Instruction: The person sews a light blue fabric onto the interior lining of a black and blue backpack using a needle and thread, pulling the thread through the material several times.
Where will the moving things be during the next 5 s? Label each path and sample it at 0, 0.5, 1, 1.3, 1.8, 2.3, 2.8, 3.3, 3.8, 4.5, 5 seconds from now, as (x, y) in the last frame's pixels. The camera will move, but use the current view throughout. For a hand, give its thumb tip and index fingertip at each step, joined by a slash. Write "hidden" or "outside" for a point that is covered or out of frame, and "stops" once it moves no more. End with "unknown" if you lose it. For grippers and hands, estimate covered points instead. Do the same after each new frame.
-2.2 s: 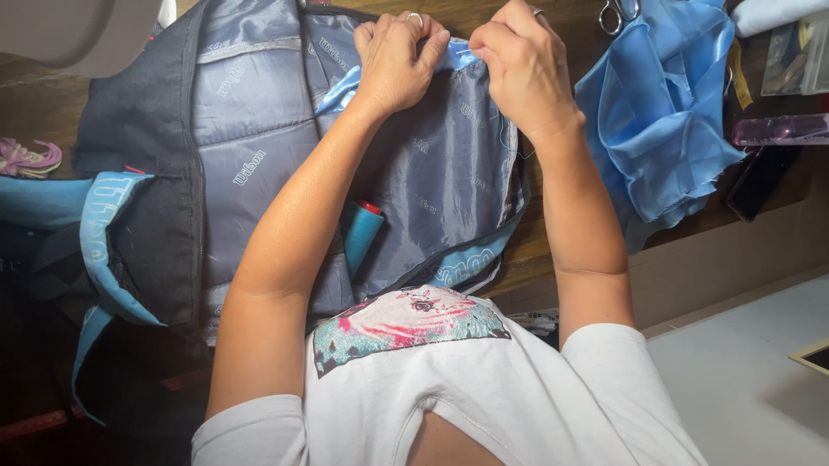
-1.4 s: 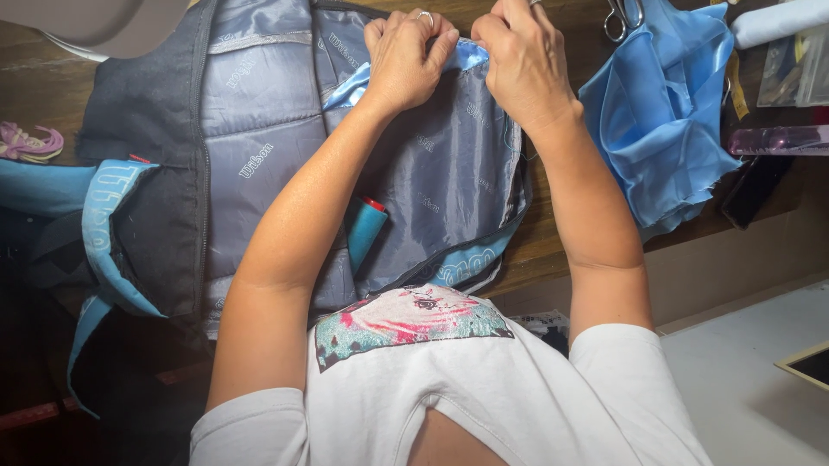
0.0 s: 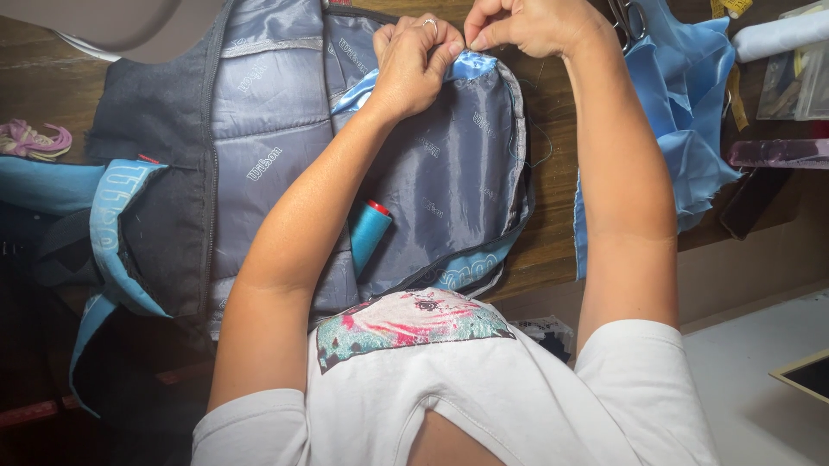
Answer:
light blue satin strip: (464, 66) (461, 63) (443, 60) (442, 62) (440, 60) (438, 61) (447, 66) (452, 69) (458, 72) (438, 57) (438, 57)
green-headed pin: (469, 48) hidden hidden hidden hidden hidden hidden (507, 50) (507, 50) hidden hidden
left hand: (456, 45)/(456, 55) (455, 43)/(454, 50) (437, 70)/(428, 46) (434, 61)/(429, 50) (437, 67)/(425, 63) (426, 47)/(412, 51) (435, 55)/(435, 52) (428, 59)/(432, 59) (437, 59)/(438, 61) (427, 41)/(427, 48) (429, 39)/(429, 47)
right hand: (476, 44)/(466, 39) (472, 45)/(468, 25) (468, 69)/(459, 38) (463, 68)/(461, 45) (460, 65)/(456, 51) (458, 55)/(457, 41) (469, 61)/(469, 39) outside outside (466, 28)/(478, 26) (464, 20)/(473, 21)

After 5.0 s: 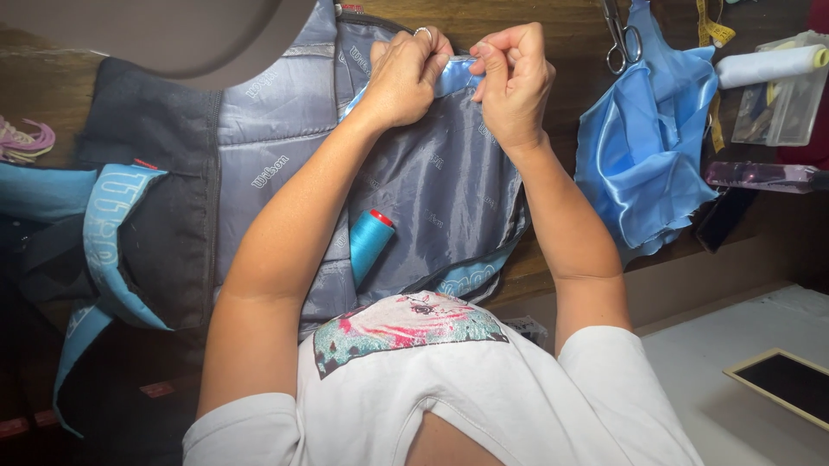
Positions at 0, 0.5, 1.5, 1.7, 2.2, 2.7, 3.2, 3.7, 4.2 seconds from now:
light blue satin strip: (453, 76) (454, 77) (442, 70) (437, 71) (423, 78) (402, 83) (409, 82) (418, 77) (428, 69)
yellow-headed pin: (466, 58) (460, 57) hidden hidden hidden hidden hidden hidden (449, 56)
left hand: (444, 57)/(443, 65) (444, 59)/(446, 65) (422, 84)/(420, 30) (405, 85)/(399, 58) (386, 74)/(405, 43) (388, 78)/(404, 35) (382, 76)/(404, 32) (381, 77)/(399, 36) (370, 73)/(383, 36)
right hand: (484, 45)/(494, 47) (470, 39)/(474, 35) (468, 79)/(464, 57) (468, 76)/(465, 53) (442, 73)/(446, 52) (412, 75)/(416, 66) (418, 70)/(426, 70) (448, 56)/(453, 62) (512, 54)/(522, 46)

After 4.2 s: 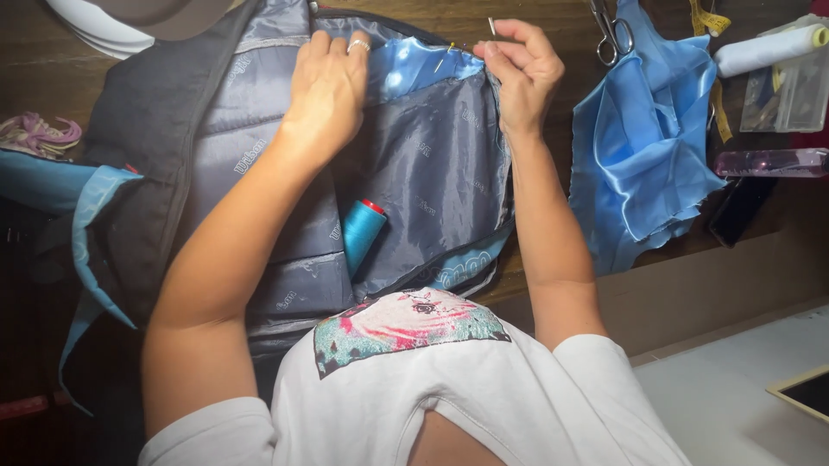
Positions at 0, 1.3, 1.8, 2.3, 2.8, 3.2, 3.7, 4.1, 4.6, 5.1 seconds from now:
black and blue backpack: (291, 171) (265, 177) (268, 181) (263, 185) (263, 188) (265, 187) (266, 187) (271, 188) stops
light blue satin strip: (408, 70) (372, 73) (375, 64) (378, 73) (378, 79) (379, 78) (381, 75) (389, 75) stops
left hand: (351, 76)/(361, 40) (338, 89)/(327, 63) (348, 78)/(343, 28) (364, 75)/(357, 65) (363, 76)/(358, 78) (360, 63)/(347, 58) (359, 68)/(359, 55) (373, 62)/(368, 63) (375, 67)/(364, 69) (373, 65)/(362, 46)
right hand: (490, 50)/(498, 41) (410, 64)/(408, 55) (408, 66)/(399, 36) (389, 69)/(393, 54) (391, 74)/(390, 67) (388, 64)/(389, 58) (397, 60)/(391, 52) (399, 62)/(392, 53) (398, 68)/(399, 59) (401, 62)/(402, 59)

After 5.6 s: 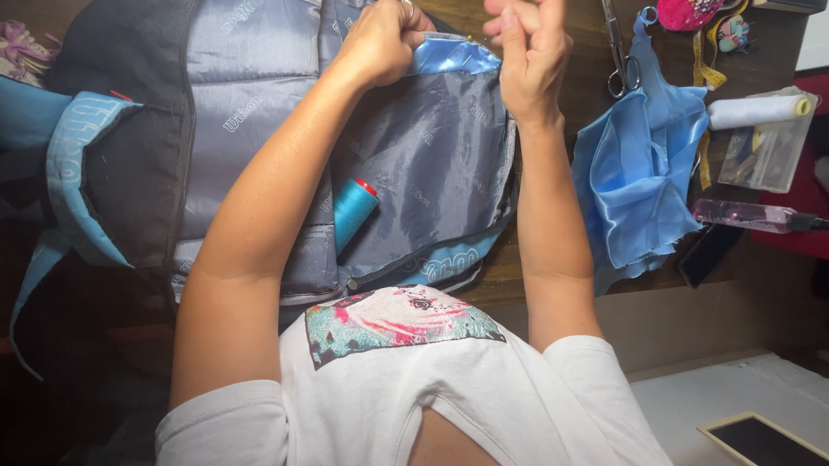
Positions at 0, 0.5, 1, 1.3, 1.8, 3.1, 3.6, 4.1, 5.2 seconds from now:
light blue satin strip: (440, 56) (439, 55) (441, 56) (441, 56) (442, 57) (416, 59) (403, 51) (412, 62) (424, 55)
left hand: (412, 41)/(423, 42) (421, 38)/(430, 42) (426, 39)/(433, 42) (427, 42)/(434, 45) (425, 44)/(432, 46) (385, 63)/(393, 11) (372, 53)/(373, 47) (380, 67)/(391, 51) (391, 42)/(385, 33)
right hand: (505, 15)/outside (468, 42)/(455, 40) (476, 35)/(458, 37) (466, 26)/(463, 33) (452, 24)/(445, 8) (439, 46)/(436, 42) (430, 61)/(432, 46) (427, 60)/(429, 52) (442, 45)/(439, 29)

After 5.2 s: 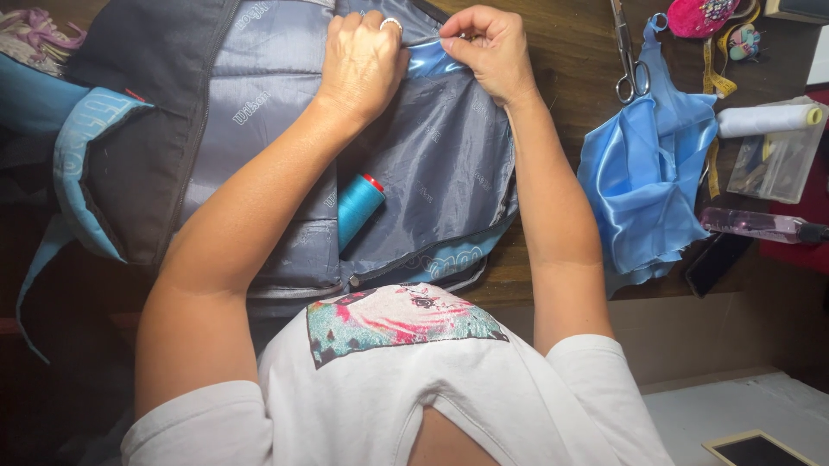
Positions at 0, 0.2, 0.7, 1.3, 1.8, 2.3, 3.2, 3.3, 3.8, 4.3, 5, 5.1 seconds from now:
black and blue backpack: (290, 140) (290, 140) (291, 140) (292, 140) (297, 141) (309, 127) (308, 132) (309, 131) stops
light blue satin strip: (427, 58) (424, 59) (424, 58) (432, 60) (430, 60) (454, 47) (453, 51) (458, 53) (446, 53) (449, 55) (471, 56) (472, 51)
silver straight pin: hidden hidden hidden hidden hidden hidden hidden (593, 14) (454, 28) (448, 34) hidden hidden
left hand: (394, 45)/(388, 36) (392, 47)/(399, 31) (413, 42)/(408, 20) (408, 50)/(398, 59) (413, 53)/(411, 42) (417, 47)/(416, 37) (423, 49)/(423, 45) (425, 47)/(429, 40) (427, 49)/(432, 44) (426, 50)/(430, 46) (433, 52)/(442, 41) (431, 50)/(440, 35)
right hand: (445, 48)/(442, 33) (441, 49)/(443, 33) (439, 52)/(439, 36) (439, 50)/(437, 28) (450, 46)/(469, 38) (713, 4)/(727, 12) outside outside (470, 14)/(486, 13) (453, 16)/(481, 12) (560, 12)/(555, 3) (612, 56)/(627, 37)

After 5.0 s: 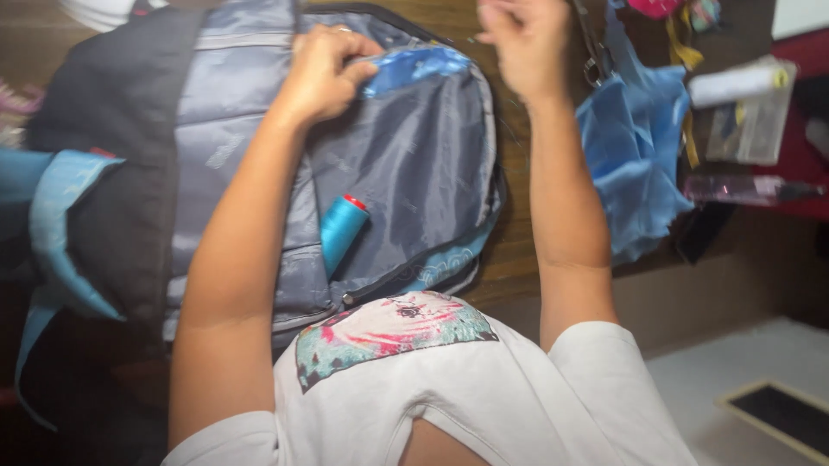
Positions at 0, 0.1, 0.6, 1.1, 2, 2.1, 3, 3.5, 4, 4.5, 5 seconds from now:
black and blue backpack: (269, 166) (263, 166) (261, 170) (275, 170) (290, 163) stops
light blue satin strip: (408, 69) (409, 63) (421, 62) (443, 58) (463, 56) (461, 53) (466, 66) stops
sewing needle with blue thread: hidden hidden (501, 94) (498, 89) (761, 207) (723, 186) (482, 52) (482, 57) (479, 62) (483, 63) (476, 63)
left hand: (368, 71)/(376, 58) (367, 69)/(373, 53) (403, 71)/(386, 50) (437, 65)/(416, 41) (460, 64)/(452, 54) (463, 62)/(450, 52) (467, 65)/(457, 56) (467, 69)/(460, 59) (464, 65)/(464, 57) stops
right hand: (486, 11)/(480, 3) (554, 43)/(564, 22) (497, 105)/(505, 107) (492, 106)/(512, 95) (704, 196)/(730, 188) (707, 279)/(778, 243) (497, 62)/(491, 56) (499, 65)/(493, 59) (491, 65)/(490, 63) (499, 66)/(494, 64) (488, 66)/(484, 65)

